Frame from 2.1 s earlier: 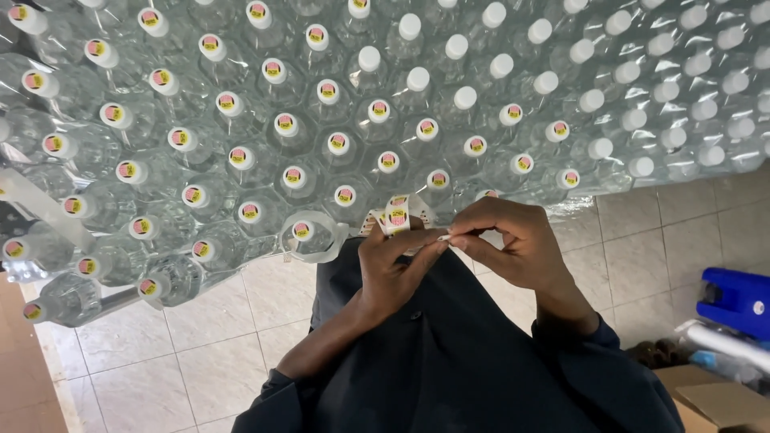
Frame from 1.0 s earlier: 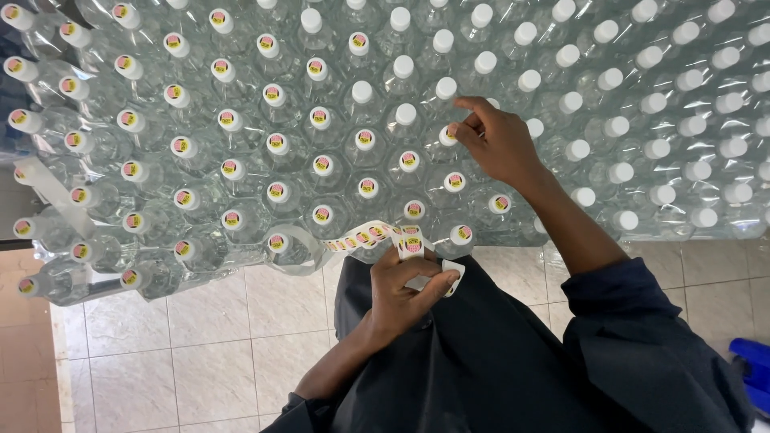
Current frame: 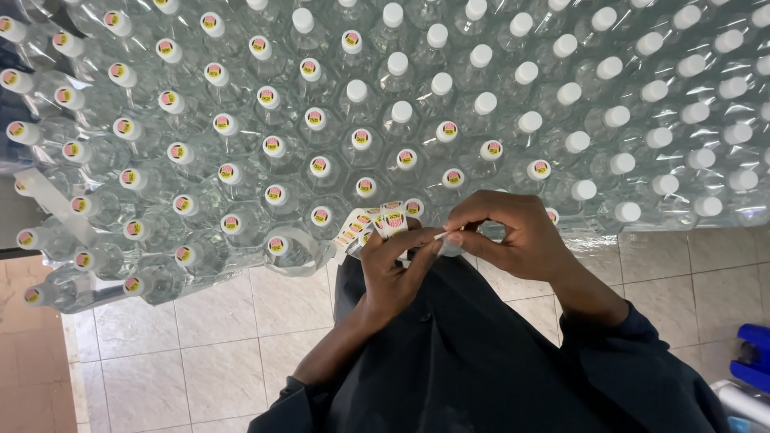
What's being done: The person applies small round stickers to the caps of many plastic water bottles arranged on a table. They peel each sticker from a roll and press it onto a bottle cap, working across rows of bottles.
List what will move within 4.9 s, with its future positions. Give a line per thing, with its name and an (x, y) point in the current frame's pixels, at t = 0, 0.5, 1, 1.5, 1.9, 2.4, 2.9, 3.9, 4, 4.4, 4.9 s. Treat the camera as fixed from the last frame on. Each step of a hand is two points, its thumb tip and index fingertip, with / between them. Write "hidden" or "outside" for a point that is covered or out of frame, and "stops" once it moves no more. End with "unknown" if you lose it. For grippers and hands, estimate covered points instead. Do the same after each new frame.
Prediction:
strip of round stickers: (392, 221) (402, 221) (413, 225) (412, 223) (395, 205) (387, 200) (369, 209) (363, 206) (361, 204) (375, 203) (381, 228)
round pink and yellow sticker: (443, 235) (456, 213) (488, 104) (486, 106) (405, 114) stops
round pink and yellow sticker: hidden hidden hidden hidden hidden (436, 211) (407, 115) (359, 92) stops
round pink and yellow sticker: hidden hidden hidden hidden hidden hidden hidden hidden hidden (430, 205) (396, 127)
left hand: (441, 239)/(441, 222) (454, 244)/(442, 239) (463, 253)/(448, 249) (459, 248)/(445, 248) (448, 227)/(435, 235) (440, 223)/(435, 204) (425, 225)/(410, 226) (414, 224)/(402, 233) (412, 219)/(401, 229) (436, 217)/(421, 198) (444, 234)/(431, 239)
right hand: (452, 236)/(442, 227) (464, 208)/(460, 202) (496, 100)/(493, 96) (489, 94)/(493, 77) (479, 141)/(473, 123) (446, 214)/(437, 206) (410, 121)/(412, 113) (415, 103)/(405, 93) (406, 163)/(397, 151) (439, 205)/(426, 193) (402, 139)/(401, 132)

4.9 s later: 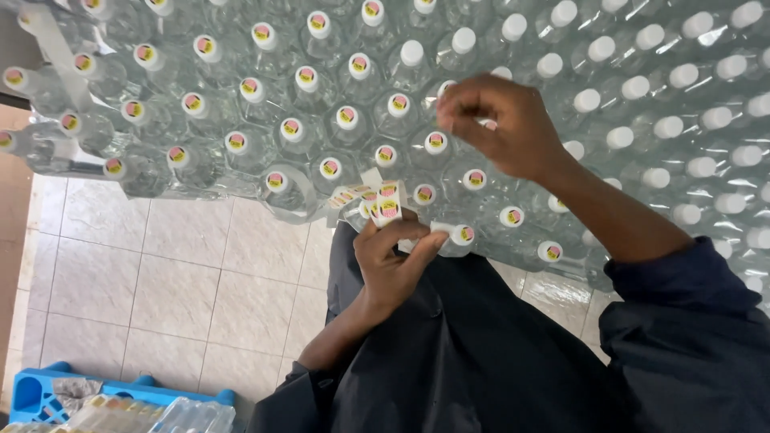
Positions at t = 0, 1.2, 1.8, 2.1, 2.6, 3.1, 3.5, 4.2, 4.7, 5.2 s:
strip of round stickers: (387, 204) (349, 186) (336, 144) (349, 161) (375, 176) (378, 177) (380, 175) (375, 159) (367, 176) (361, 176)
round pink and yellow sticker: (438, 108) (424, 9) stops
round pink and yellow sticker: hidden hidden (359, 167) (387, 177) (494, 76) stops
round pink and yellow sticker: hidden hidden hidden hidden hidden hidden hidden (421, 184) (474, 43) (464, 50)
left hand: (447, 232)/(432, 233) (378, 242)/(364, 244) (382, 192)/(379, 178) (402, 194)/(399, 186) (416, 220)/(405, 218) (420, 219)/(408, 218) (417, 218)/(406, 224) (422, 193)/(423, 183) (408, 211)/(398, 227) (402, 214)/(391, 220)
right hand: (440, 122)/(442, 115) (439, 41)/(424, 35) (388, 182)/(378, 168) (408, 186)/(401, 176) (511, 86)/(509, 84) (508, 84)/(513, 71) (520, 69)/(510, 75) (428, 187)/(420, 177) (478, 44)/(478, 45) (474, 44)/(475, 41)

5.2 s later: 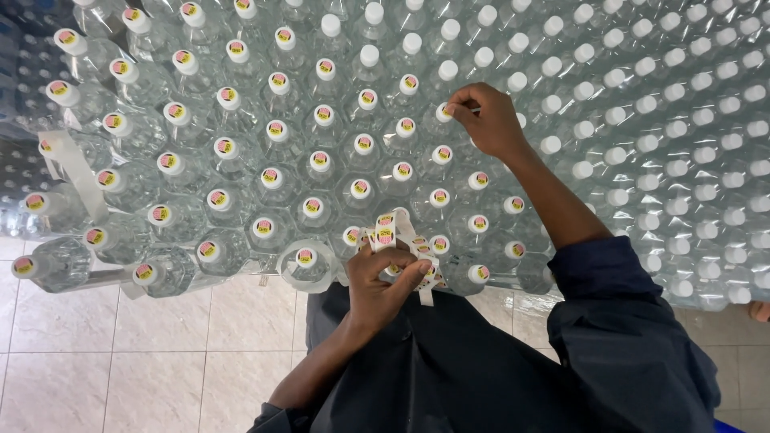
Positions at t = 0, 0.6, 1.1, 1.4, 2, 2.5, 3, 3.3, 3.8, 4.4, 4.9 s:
strip of round stickers: (385, 233) (383, 229) (367, 216) (382, 220) (401, 223) (399, 219) (398, 218) (399, 212) (408, 215) (429, 224) (426, 220)
round pink and yellow sticker: hidden hidden (424, 240) (435, 243) (518, 121) stops
round pink and yellow sticker: hidden hidden hidden hidden hidden hidden hidden hidden (456, 240) (557, 145) (549, 143)
left hand: (430, 261)/(419, 269) (428, 254)/(417, 263) (430, 247)/(413, 223) (433, 248)/(424, 245) (447, 254)/(434, 257) (443, 248)/(431, 251) (441, 250)/(429, 255) (444, 239)/(433, 247) (457, 244)/(455, 235) (473, 259)/(457, 262) (468, 254)/(452, 257)
right hand: (452, 106)/(452, 103) (464, 99)/(456, 97) (437, 240)/(426, 232) (443, 234)/(438, 227) (526, 120)/(526, 120) (520, 119)/(526, 112) (530, 109)/(521, 112) (465, 238)/(453, 209) (466, 240)/(458, 232) (562, 145)/(563, 145) (551, 141)/(559, 136)

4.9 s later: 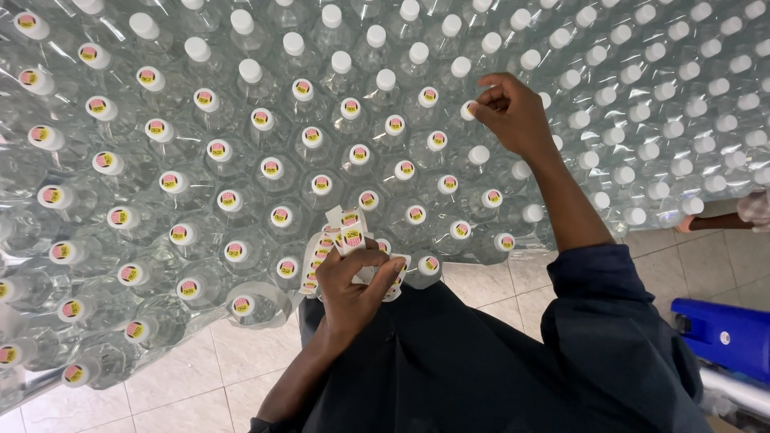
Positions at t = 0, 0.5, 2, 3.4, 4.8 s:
strip of round stickers: (351, 236) (345, 233) (358, 243) (361, 254) (346, 235)
round pink and yellow sticker: hidden hidden (415, 253) (481, 158) (482, 158)
left hand: (402, 259)/(390, 265) (396, 254)/(386, 267) (408, 256)/(410, 249) (415, 277)/(398, 277) (405, 268)/(391, 258)
right hand: (471, 107)/(479, 99) (485, 106)/(479, 99) (420, 256)/(412, 243) (491, 155)/(489, 153) (410, 262)/(403, 253)

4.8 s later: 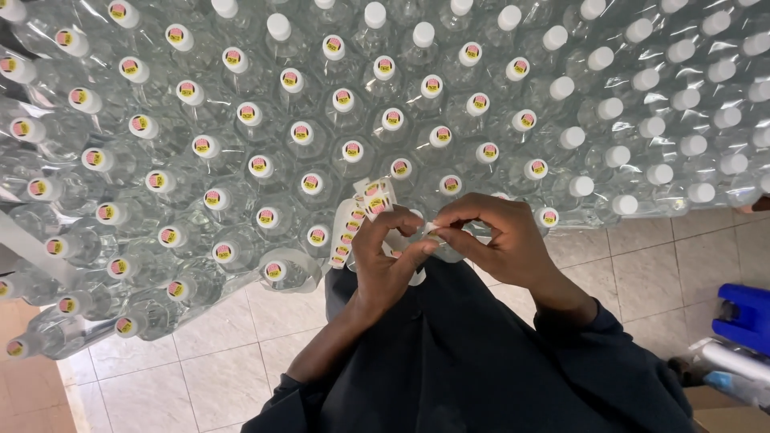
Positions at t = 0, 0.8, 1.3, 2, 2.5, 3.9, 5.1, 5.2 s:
strip of round stickers: (375, 202) (379, 218) (380, 213) (382, 214) (373, 210) (397, 215) (355, 230) (353, 234)
round pink and yellow sticker: (431, 229) (534, 118) (563, 84) stops
round pink and yellow sticker: hidden hidden hidden hidden (438, 237) (579, 185) stops
left hand: (436, 237)/(421, 227) (441, 242)/(425, 240) (440, 242)/(425, 243) (439, 242)/(426, 244) (442, 246)/(420, 219) (455, 246)/(438, 246) (423, 267)/(407, 240) (417, 260)/(404, 237)
right hand: (442, 232)/(435, 222) (537, 126)/(536, 122) (572, 82)/(571, 83) (585, 82)/(583, 69) (447, 238)/(444, 223) (585, 185)/(587, 187) (422, 257)/(414, 243) (419, 255)/(410, 243)

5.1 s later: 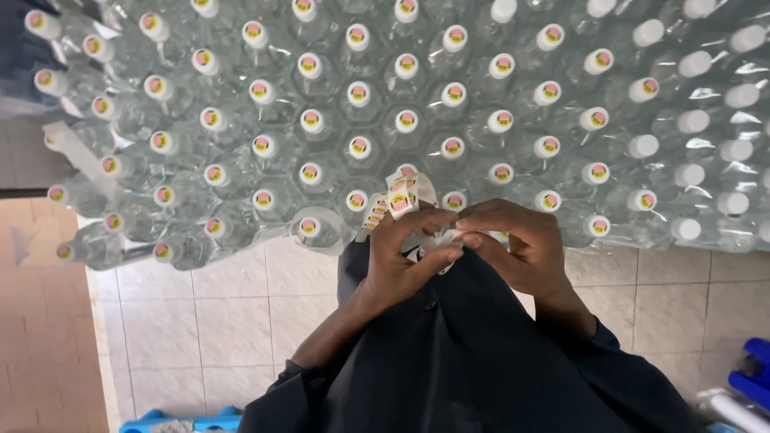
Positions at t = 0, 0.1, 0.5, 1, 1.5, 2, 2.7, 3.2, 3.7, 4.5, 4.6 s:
strip of round stickers: (402, 197) (399, 201) (382, 207) (386, 216) (289, 313) (229, 378) (361, 240) (358, 198) stops
round pink and yellow sticker: hidden (447, 234) (432, 230) (526, 96) outside outside outside stops
left hand: (464, 248)/(452, 218) (459, 240)/(451, 214) (438, 234)/(431, 228) (432, 274)/(414, 266) (275, 413)/(297, 382) outside/(279, 428) (406, 280)/(389, 286) (421, 236)/(402, 219) (417, 226)/(411, 215) (416, 215)/(411, 207) (419, 214)/(413, 207)
right hand: (465, 237)/(460, 222) (462, 235)/(456, 221) (445, 229)/(440, 220) (539, 108)/(537, 106) outside outside outside (424, 229)/(416, 212) (421, 226)/(418, 211) (429, 219)/(424, 209) (430, 217)/(427, 208)

